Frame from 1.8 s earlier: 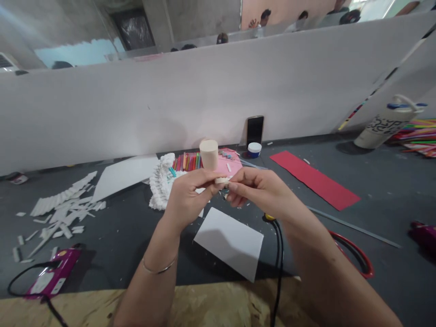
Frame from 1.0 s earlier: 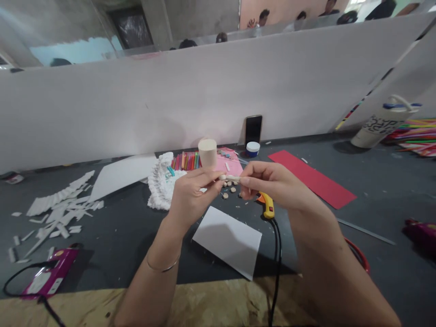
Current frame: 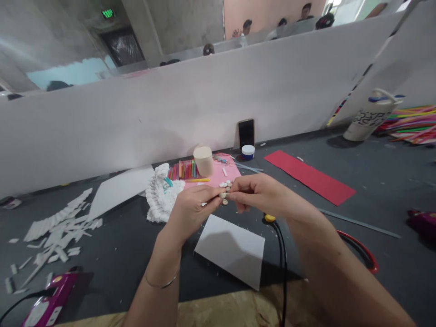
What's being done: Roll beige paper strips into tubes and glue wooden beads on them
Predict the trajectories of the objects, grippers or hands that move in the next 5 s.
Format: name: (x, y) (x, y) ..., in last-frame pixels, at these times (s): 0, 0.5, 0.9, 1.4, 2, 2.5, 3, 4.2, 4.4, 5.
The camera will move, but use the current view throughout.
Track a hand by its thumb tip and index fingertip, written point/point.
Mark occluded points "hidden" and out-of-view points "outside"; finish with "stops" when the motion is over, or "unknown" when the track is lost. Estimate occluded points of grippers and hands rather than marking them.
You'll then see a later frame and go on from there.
rolled beige paper strip: (223, 194) (224, 185) (221, 186) (222, 184) (221, 191) (223, 191) (222, 193) (222, 194) (222, 191) (226, 195)
left hand: (222, 197)/(229, 194) (222, 192)/(228, 177) (221, 189)/(225, 182) (219, 187)/(224, 179) (222, 192)/(223, 190) (220, 193)/(222, 191) (218, 197)/(217, 201) (217, 197)/(219, 199) (221, 195)/(226, 190) (219, 197)/(221, 200)
right hand: (229, 196)/(235, 205) (226, 186)/(228, 194) (227, 188)/(225, 194) (226, 187)/(226, 192) (225, 194)/(227, 203) (226, 194)/(226, 202) (223, 196)/(225, 205) (221, 197)/(225, 204) (221, 192)/(226, 199) (222, 197)/(226, 202)

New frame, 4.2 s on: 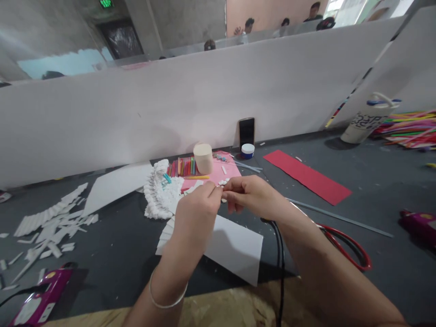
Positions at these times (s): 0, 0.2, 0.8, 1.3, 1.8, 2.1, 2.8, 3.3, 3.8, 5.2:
left hand: (218, 194)/(219, 196) (222, 192)/(227, 186) (219, 194)/(222, 196) (227, 193)/(228, 192) (223, 193)/(225, 192) (222, 195)/(219, 202) (230, 194)/(230, 193) (227, 192)/(229, 193) (226, 192)/(230, 189) (225, 192)/(229, 181)
right hand: (222, 194)/(225, 201) (222, 188)/(226, 196) (222, 193)/(226, 199) (226, 195)/(228, 199) (226, 195)/(231, 202) (224, 197)/(230, 204) (228, 195)/(233, 199) (230, 192)/(232, 197) (227, 194)/(230, 197) (227, 188)/(228, 191)

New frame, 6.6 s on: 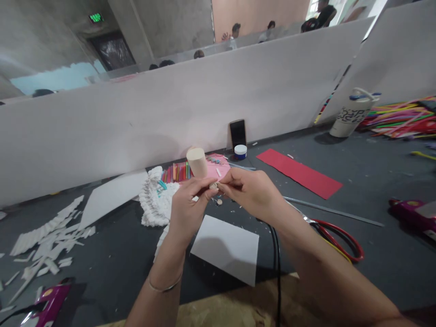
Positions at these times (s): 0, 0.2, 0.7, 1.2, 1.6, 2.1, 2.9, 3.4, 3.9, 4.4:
rolled beige paper strip: (214, 186) (215, 185) (191, 218) (200, 245) (193, 326) outside (200, 229) (203, 235) stops
yellow hot glue gun: (255, 214) (255, 214) (255, 214) (262, 203) (264, 208) (277, 249) (245, 225) (243, 238) (249, 239) (248, 241)
left hand: (216, 189)/(218, 180) (216, 188)/(216, 181) (196, 221)/(196, 218) (203, 251)/(201, 240) outside/(196, 317) outside/(196, 324) (206, 233)/(202, 230) (208, 238)/(204, 234) (205, 238)/(203, 234) (204, 238)/(201, 235)
right hand: (222, 186)/(223, 190) (225, 183)/(227, 187) (239, 185)/(238, 184) (258, 204)/(271, 210) (264, 206)/(270, 209) (264, 249)/(262, 225) (238, 233)/(242, 235) (232, 248)/(239, 245) (242, 247)/(242, 245) (241, 249)/(244, 245)

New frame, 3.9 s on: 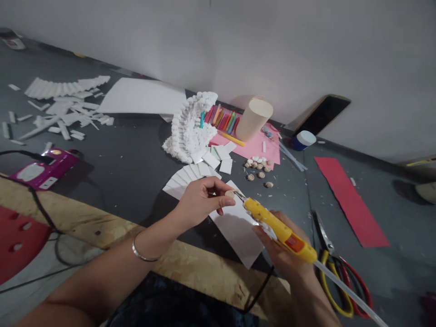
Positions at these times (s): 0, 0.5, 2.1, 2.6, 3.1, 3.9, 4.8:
rolled beige paper strip: (230, 194) (229, 194) (229, 190) (230, 192) (232, 195) (246, 204) (249, 209)
yellow hot glue gun: (278, 229) (276, 231) (280, 228) (311, 196) (310, 197) stops
left hand: (237, 201)/(231, 194) (237, 200)/(229, 194) (235, 194)/(228, 193) (237, 200)/(228, 194) (239, 204)/(230, 195) (249, 204)/(236, 208) (258, 211)/(242, 214)
right hand: (259, 229)/(259, 227) (256, 229)/(261, 228) (260, 223)/(266, 225) (308, 192)/(299, 192) unknown

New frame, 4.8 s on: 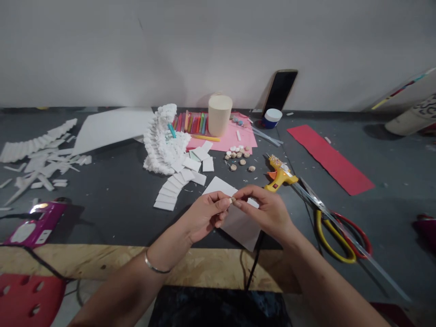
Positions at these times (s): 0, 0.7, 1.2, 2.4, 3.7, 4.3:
rolled beige paper strip: (231, 200) (226, 199) (214, 190) (212, 194) (211, 199) (140, 206)
left hand: (234, 200)/(227, 206) (233, 202)/(225, 202) (221, 194)/(213, 191) (220, 198)/(215, 194) (222, 207)/(209, 198) (149, 209)/(144, 206)
right hand: (235, 200)/(234, 198) (244, 195)/(237, 188) (243, 192)/(240, 196) (252, 178)/(256, 191) (254, 185)/(251, 184) (253, 187)/(251, 187)

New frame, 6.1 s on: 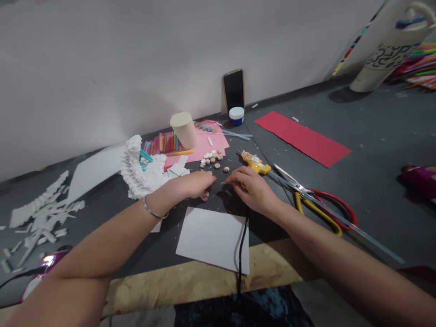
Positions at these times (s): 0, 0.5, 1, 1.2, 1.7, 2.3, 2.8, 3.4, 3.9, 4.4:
rolled beige paper strip: (206, 194) (209, 195) (208, 194) (209, 194) (209, 193) (208, 187) (211, 193) (207, 192) (214, 187) (214, 187)
left hand: (203, 197)/(209, 194) (210, 198)/(209, 190) (210, 197)/(208, 191) (209, 194)/(208, 193) (210, 191)/(209, 195) (205, 186)/(207, 190) (211, 193)/(212, 196) (208, 191)/(209, 194) (215, 190)/(213, 187) (215, 189)/(213, 186)
right hand: (236, 183)/(225, 184) (235, 183)/(225, 184) (235, 183)/(226, 185) (236, 183)/(226, 184) (236, 183)/(226, 184) (236, 182)/(226, 184) (236, 182)/(226, 184) (235, 183)/(226, 185) (236, 186)/(220, 178) (234, 194)/(215, 188)

